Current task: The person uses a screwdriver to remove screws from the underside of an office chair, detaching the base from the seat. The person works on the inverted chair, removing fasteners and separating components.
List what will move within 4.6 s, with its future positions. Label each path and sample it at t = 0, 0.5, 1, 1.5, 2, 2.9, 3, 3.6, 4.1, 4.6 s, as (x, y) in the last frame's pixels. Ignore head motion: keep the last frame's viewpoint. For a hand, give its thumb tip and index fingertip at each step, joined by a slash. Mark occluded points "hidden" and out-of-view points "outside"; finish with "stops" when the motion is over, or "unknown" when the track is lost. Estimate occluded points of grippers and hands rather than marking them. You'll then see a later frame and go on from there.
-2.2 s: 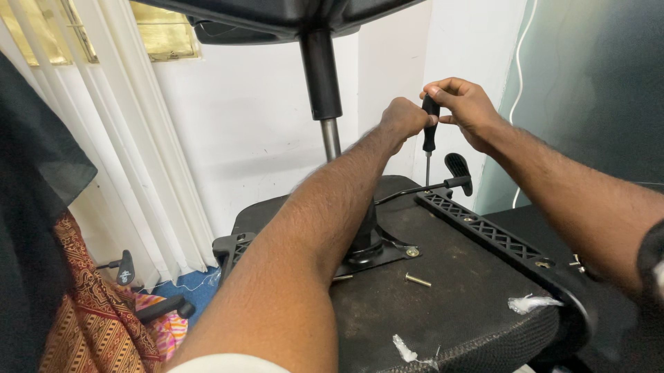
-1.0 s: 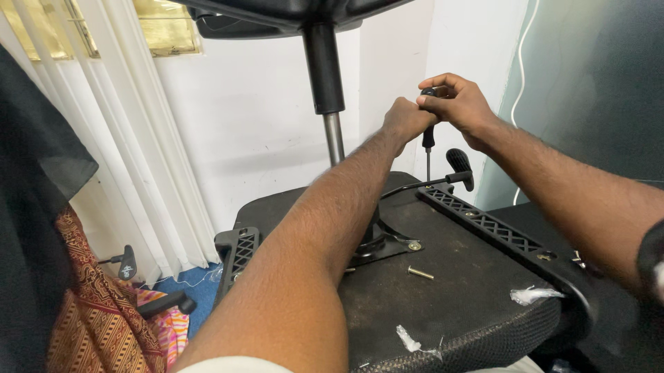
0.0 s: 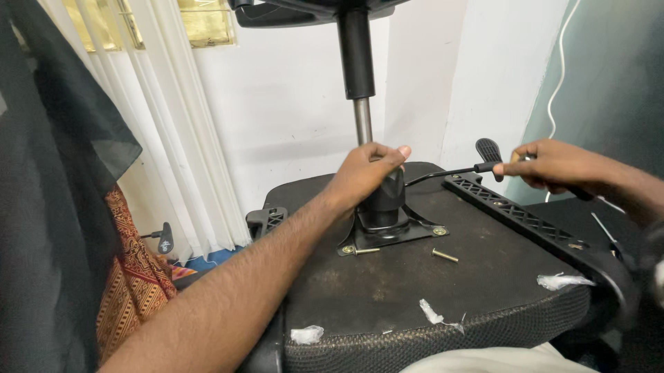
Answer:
large black-handled screwdriver: (581, 193) hidden hidden hidden hidden hidden hidden (584, 181) (484, 105) (472, 125)
black office chair: (386, 221) (390, 220) (394, 223) (394, 223) (397, 220) (399, 228) stops
left hand: (408, 149)/(397, 158) (413, 180)/(385, 165) (411, 174)/(385, 165) (410, 175)/(386, 167) (413, 174)/(389, 166) (414, 179)/(390, 171) (414, 180)/(389, 171) (428, 151)/(410, 153) (499, 111)/(481, 113) (484, 127)/(468, 126)
right hand: (498, 170)/(519, 180) (502, 205)/(512, 224) (503, 204)/(512, 218) (514, 199)/(526, 205) (494, 192)/(504, 211) (481, 175)/(490, 204) (480, 173)/(488, 203) (499, 151)/(523, 168) (479, 72)/(485, 50) (467, 96)/(475, 73)

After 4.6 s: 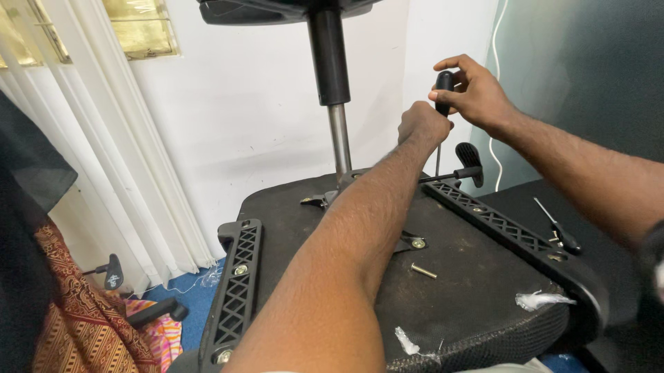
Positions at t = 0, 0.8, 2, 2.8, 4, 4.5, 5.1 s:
left hand: (452, 124)/(436, 124) (452, 127)/(435, 127) (455, 106)/(443, 111) (453, 106)/(440, 113) (446, 109)/(436, 113) (443, 106)/(441, 117) (446, 106)/(442, 115)
right hand: (435, 94)/(440, 71) (436, 95)/(442, 74) (450, 78)/(445, 73) stops

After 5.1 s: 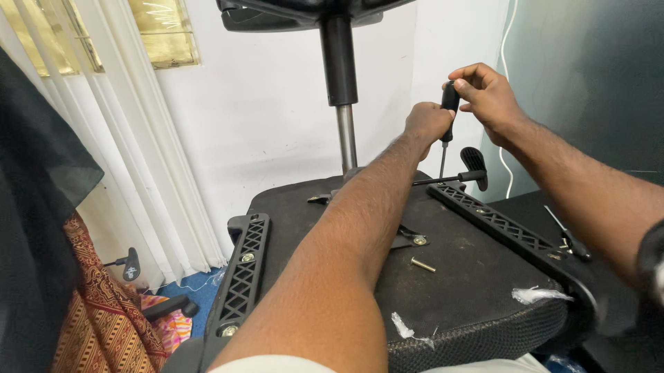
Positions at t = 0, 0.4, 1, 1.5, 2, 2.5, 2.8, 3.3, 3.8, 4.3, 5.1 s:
left hand: (454, 114)/(450, 122) (463, 111)/(453, 119) (461, 105)/(455, 118) (465, 108)/(449, 118) (464, 110)/(451, 122) (459, 105)/(444, 107) (458, 105)/(443, 109) (464, 111)/(442, 118) (460, 111)/(440, 114) (457, 113)/(445, 118) (465, 112)/(446, 120)

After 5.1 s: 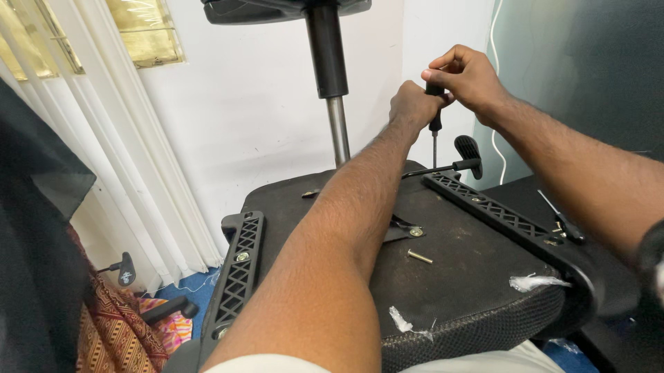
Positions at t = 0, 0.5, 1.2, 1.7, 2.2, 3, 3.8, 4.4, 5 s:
right hand: (430, 73)/(434, 71) (434, 70)/(433, 71) (432, 71)/(431, 70) (435, 69)/(434, 67) (442, 66)/(437, 63) (435, 66)/(434, 65) (429, 70)/(429, 69) stops

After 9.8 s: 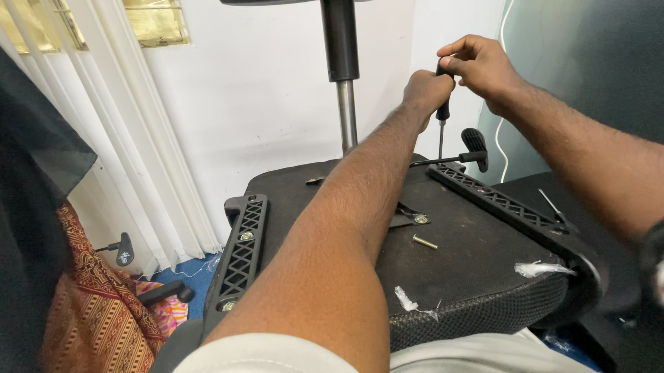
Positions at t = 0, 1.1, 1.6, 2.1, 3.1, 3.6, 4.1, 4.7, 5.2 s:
left hand: (453, 85)/(448, 95) (456, 91)/(448, 96) (453, 84)/(446, 95) (459, 87)/(447, 100) (447, 94)/(447, 100) (446, 105)/(438, 103) (450, 101)/(440, 99) (457, 106)/(442, 107) (458, 107)/(436, 106)

